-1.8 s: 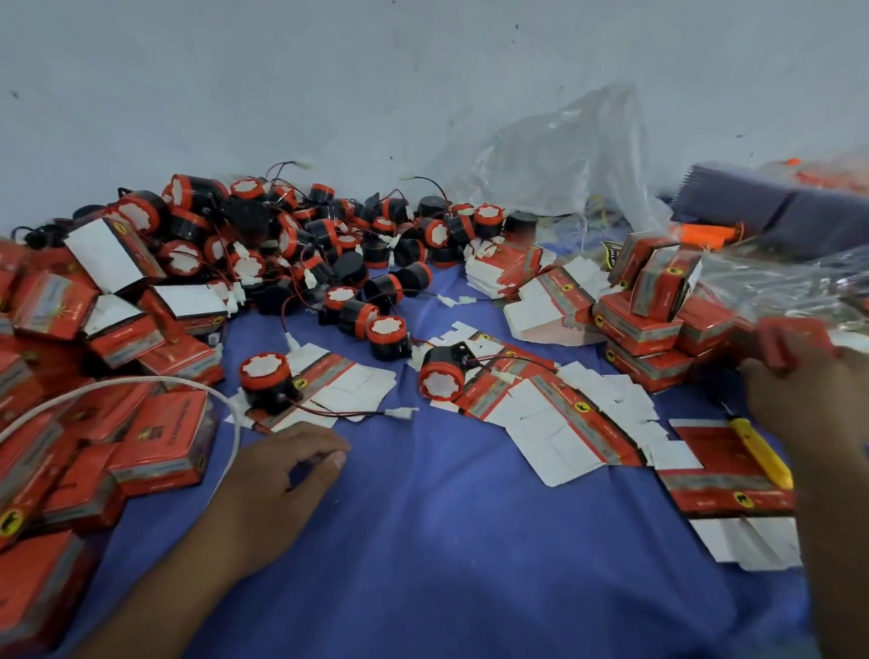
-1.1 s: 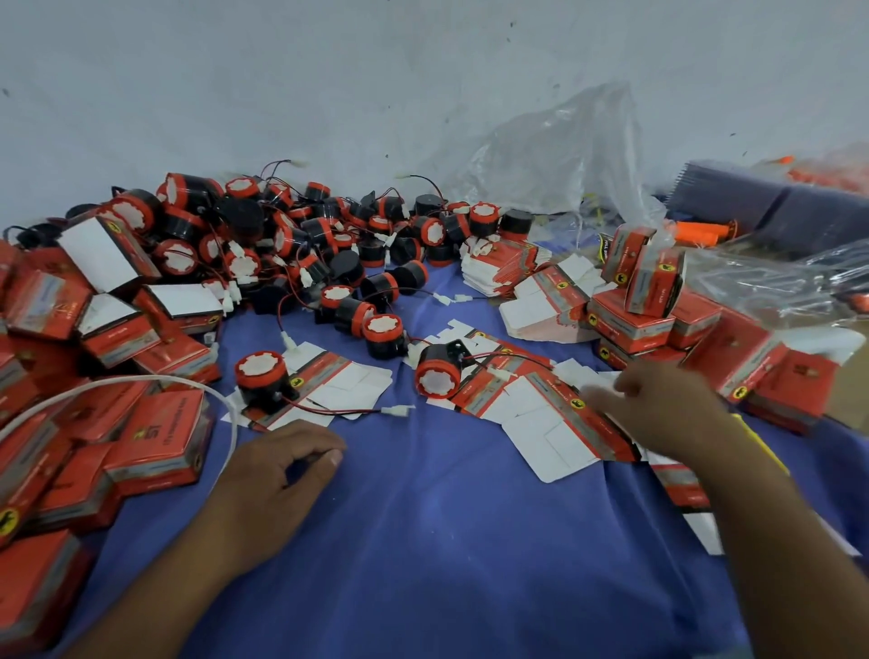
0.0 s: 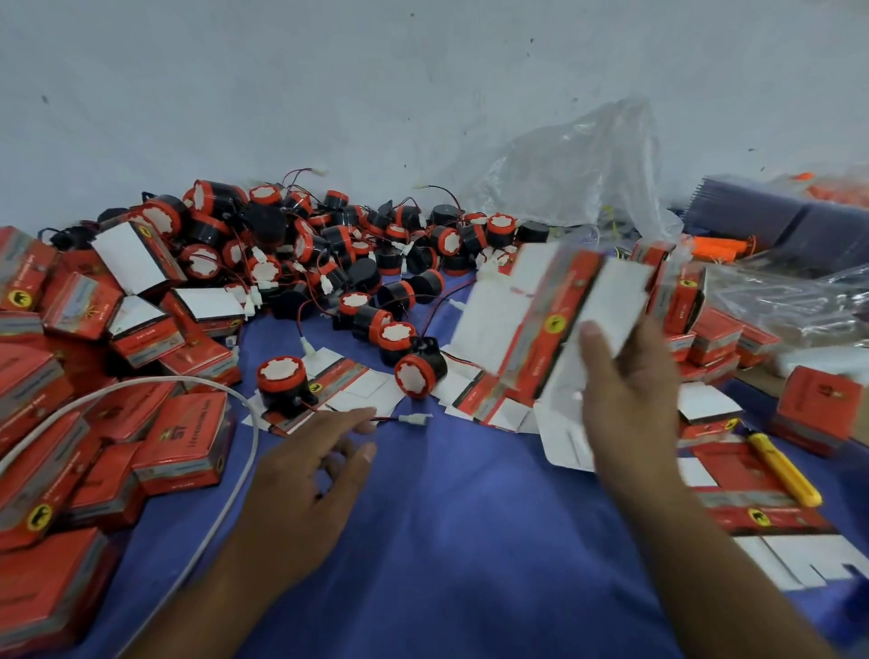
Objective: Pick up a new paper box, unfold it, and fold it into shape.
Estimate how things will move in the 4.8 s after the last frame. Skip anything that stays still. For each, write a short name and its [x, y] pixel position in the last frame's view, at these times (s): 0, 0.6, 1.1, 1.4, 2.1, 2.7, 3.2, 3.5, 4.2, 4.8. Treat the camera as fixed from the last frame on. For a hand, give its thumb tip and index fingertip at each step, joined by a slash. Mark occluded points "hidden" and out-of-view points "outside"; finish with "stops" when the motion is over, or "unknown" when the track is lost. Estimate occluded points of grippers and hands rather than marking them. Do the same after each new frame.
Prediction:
red and white folding paper box: [550, 333] [359, 435] [365, 437] [348, 422] [412, 467] [390, 459] [391, 445] [383, 452] [377, 445] [358, 441]
left hand: [370, 447]/[379, 413] [325, 448]/[355, 394] [380, 445]/[395, 424] [333, 428]/[358, 398] [430, 543]/[410, 407] [383, 446]/[388, 399] [406, 504]/[399, 403] [354, 438]/[375, 403] [403, 466]/[377, 359] [394, 481]/[378, 375]
right hand: [589, 324]/[588, 306] [352, 507]/[374, 402] [424, 404]/[420, 390] [423, 411]/[386, 366] [411, 422]/[395, 386] [385, 440]/[393, 363] [398, 443]/[382, 402] [385, 443]/[379, 378] [384, 473]/[364, 383] [364, 440]/[364, 367]

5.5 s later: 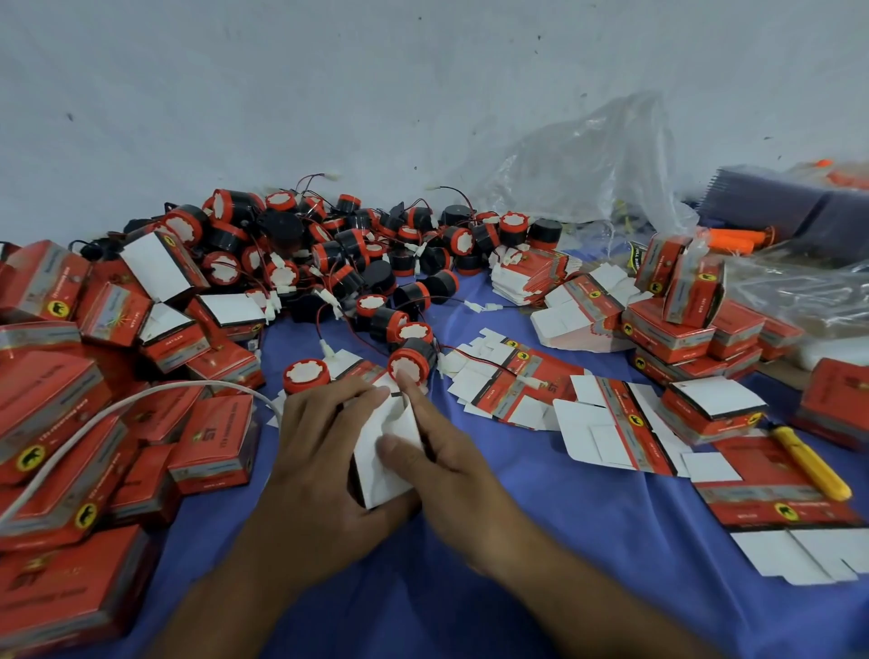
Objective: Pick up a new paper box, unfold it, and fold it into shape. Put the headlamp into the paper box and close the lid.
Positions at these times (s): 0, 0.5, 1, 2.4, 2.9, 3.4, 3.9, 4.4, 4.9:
red and white folding paper box: [387, 448] [390, 447] [406, 448] [384, 443] [392, 453] [374, 438] [383, 447] [394, 450] [382, 436]
red and black headlamp: [411, 361] [411, 361] [411, 361] hidden [398, 391] [390, 421] [399, 424] [395, 420] [386, 433]
left hand: [418, 471]/[382, 390] [431, 470]/[391, 385] [405, 484]/[399, 409] [381, 478]/[358, 417] [383, 478]/[364, 420] [372, 452]/[368, 422] [378, 467]/[366, 397] [381, 470]/[374, 398] [361, 427]/[381, 438]
right hand: [382, 442]/[394, 374] [390, 440]/[393, 365] [409, 491]/[399, 381] [411, 380]/[389, 341] [418, 417]/[394, 364] [373, 436]/[388, 424] [392, 431]/[396, 395] [401, 398]/[387, 400] [381, 438]/[373, 416]

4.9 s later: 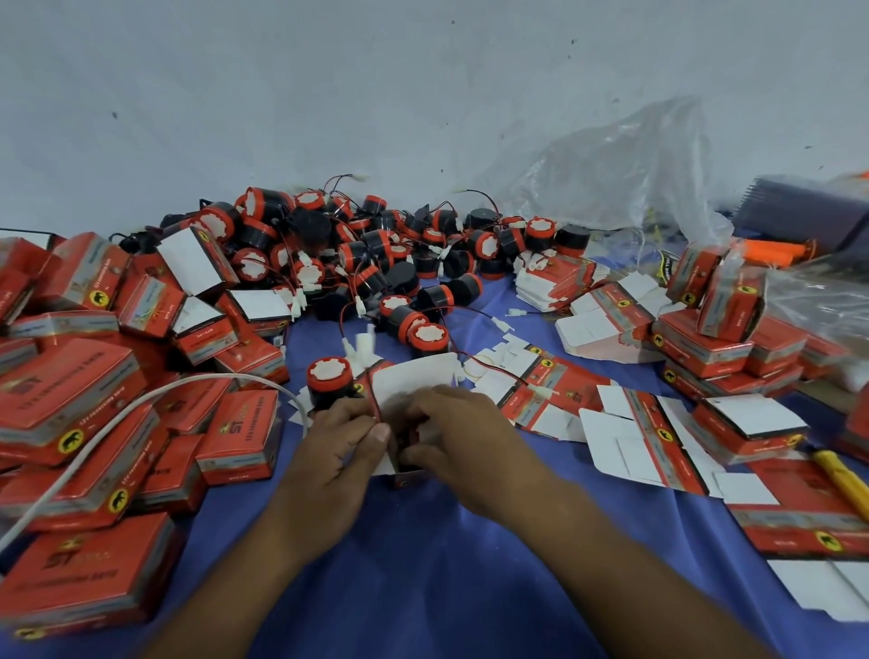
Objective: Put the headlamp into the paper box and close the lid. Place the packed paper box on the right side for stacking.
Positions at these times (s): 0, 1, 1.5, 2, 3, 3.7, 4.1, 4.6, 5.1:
red and white folding paper box: [405, 438] [406, 479] [392, 437] [396, 432] [416, 443] [430, 448] [423, 456] [421, 466] [424, 464]
left hand: [385, 427]/[404, 440] [413, 457]/[425, 466] [376, 434]/[386, 427] [384, 440]/[356, 400] [421, 449]/[409, 429] [407, 450]/[394, 389] [414, 456]/[417, 419] [405, 458]/[413, 417] [403, 469]/[420, 427]
right hand: [403, 439]/[396, 418] [380, 418]/[372, 385] [408, 420]/[400, 382] [390, 434]/[383, 424] [435, 433]/[410, 446] [457, 431]/[431, 392] [432, 454]/[417, 416] [434, 451]/[416, 417] [439, 447]/[415, 420]

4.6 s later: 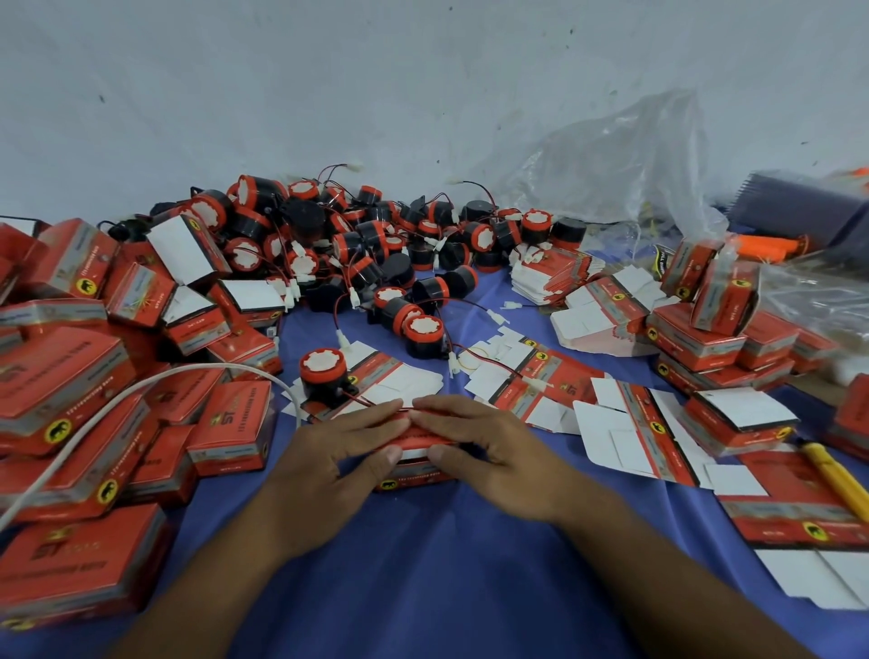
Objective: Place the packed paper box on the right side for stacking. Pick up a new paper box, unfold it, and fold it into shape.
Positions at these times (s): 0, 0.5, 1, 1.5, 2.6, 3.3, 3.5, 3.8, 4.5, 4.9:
red and white folding paper box: [414, 457] [417, 455] [414, 448] [479, 394] [800, 390] stops
red and white folding paper box: [653, 432] [653, 432] [653, 432] [653, 432] [506, 371] [394, 431] [404, 439] [412, 457] [407, 414] [403, 414]
left hand: [399, 449]/[407, 408] [397, 460]/[414, 418] [403, 472]/[426, 423] [393, 439]/[398, 392] [410, 438]/[406, 392] [417, 467]/[399, 444] [381, 433]/[410, 418] [333, 513]/[387, 440] [381, 398]/[410, 394] [385, 435]/[424, 400]
right hand: [428, 442]/[410, 408] [433, 439]/[409, 412] [432, 442]/[406, 409] [480, 413]/[459, 360] [583, 338]/[561, 343] [368, 508]/[405, 381] [393, 516]/[406, 372] [421, 538]/[415, 380] [435, 400]/[425, 376] [416, 435]/[428, 353]

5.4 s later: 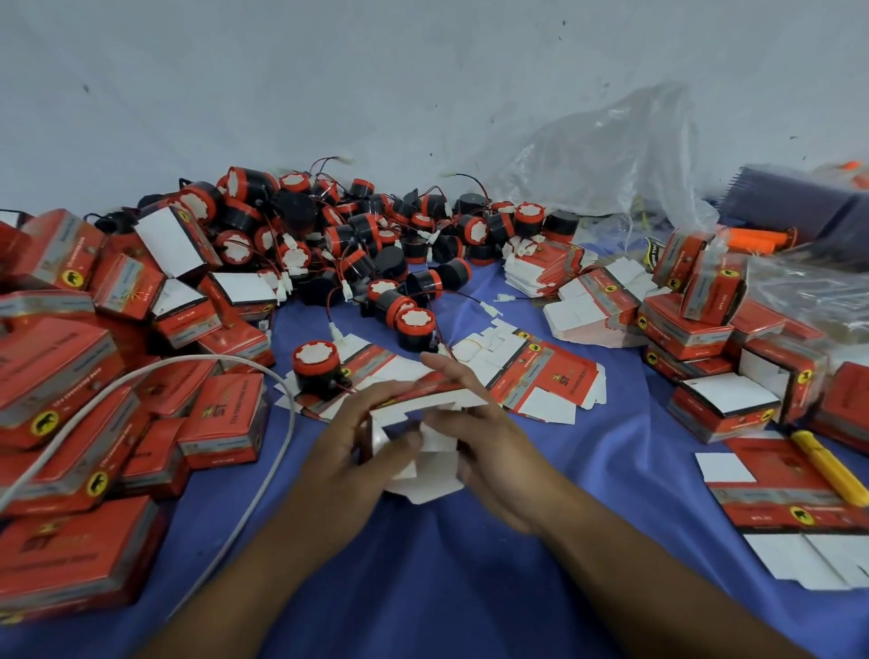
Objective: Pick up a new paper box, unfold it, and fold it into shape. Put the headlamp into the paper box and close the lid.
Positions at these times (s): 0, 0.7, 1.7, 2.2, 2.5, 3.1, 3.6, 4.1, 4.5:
red and white folding paper box: [424, 435] [413, 426] [403, 439] [406, 446] [401, 450] [415, 421] [407, 418] [427, 430] [420, 424]
red and black headlamp: [318, 367] [318, 367] [318, 367] [318, 367] [318, 367] [318, 367] [318, 367] [318, 367] [331, 260]
left hand: [415, 432]/[418, 382] [399, 407]/[405, 378] [432, 469]/[404, 373] [437, 484]/[416, 387] [436, 475]/[414, 389] [430, 468]/[414, 369] [423, 463]/[399, 414] [433, 463]/[405, 423] [415, 457]/[381, 399]
right hand: [422, 418]/[412, 360] [440, 403]/[425, 347] [402, 404]/[390, 373] [397, 413]/[402, 358] [391, 426]/[403, 352] [415, 465]/[393, 361] [434, 437]/[444, 395] [309, 325]/[323, 307] [322, 285]/[307, 233]

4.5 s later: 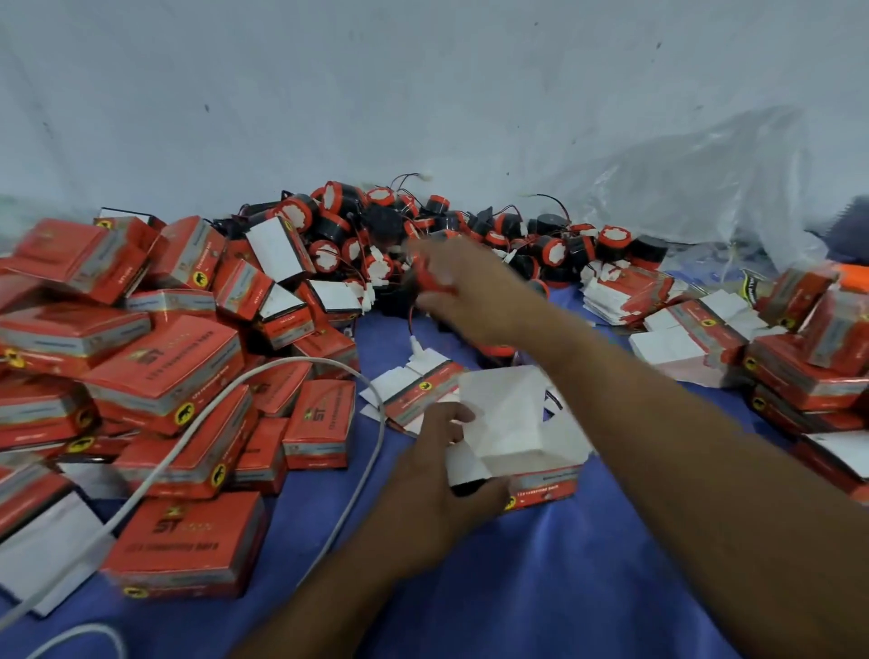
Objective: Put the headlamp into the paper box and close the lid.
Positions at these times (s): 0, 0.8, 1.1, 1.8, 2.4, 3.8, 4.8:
red and black headlamp: [434, 276] [510, 420] [508, 446] [512, 453] [509, 457] [509, 459] [502, 451]
left hand: [516, 486]/[480, 421] [523, 491]/[500, 410] [514, 487]/[509, 416] [523, 481]/[514, 440] [519, 482]/[514, 435] [517, 484]/[514, 437] [508, 479]/[504, 435]
right hand: [423, 299]/[411, 248] [515, 461]/[527, 434] [523, 456]/[502, 448] [676, 487]/[657, 473] [544, 435]/[513, 434] [528, 438]/[520, 441] [527, 429]/[505, 433]

